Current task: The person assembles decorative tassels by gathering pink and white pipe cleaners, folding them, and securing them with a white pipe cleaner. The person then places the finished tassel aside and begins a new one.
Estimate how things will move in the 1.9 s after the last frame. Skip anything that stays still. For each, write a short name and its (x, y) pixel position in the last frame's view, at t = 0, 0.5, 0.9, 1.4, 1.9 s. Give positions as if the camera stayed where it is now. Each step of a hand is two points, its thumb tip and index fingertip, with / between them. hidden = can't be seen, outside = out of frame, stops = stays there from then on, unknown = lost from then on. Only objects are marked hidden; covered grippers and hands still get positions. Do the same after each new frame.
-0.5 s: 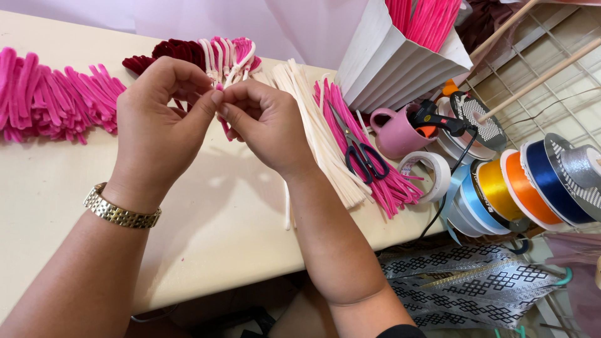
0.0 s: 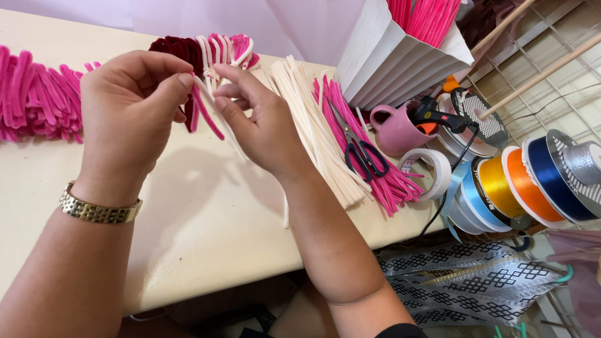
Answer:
folded pink pipe cleaner: (199, 106) (201, 108) (199, 137) (208, 140) (213, 66)
white pipe cleaner: (214, 111) (208, 89) (145, 157) (143, 162) (272, 173)
left hand: (188, 77)/(192, 73) (193, 88)/(198, 87) (191, 102)/(195, 106) (204, 111)/(206, 107) (209, 108)/(201, 110)
right hand: (217, 99)/(215, 72) (215, 94)/(210, 94) (204, 119)/(206, 117) (212, 120)/(207, 112) (220, 97)/(230, 114)

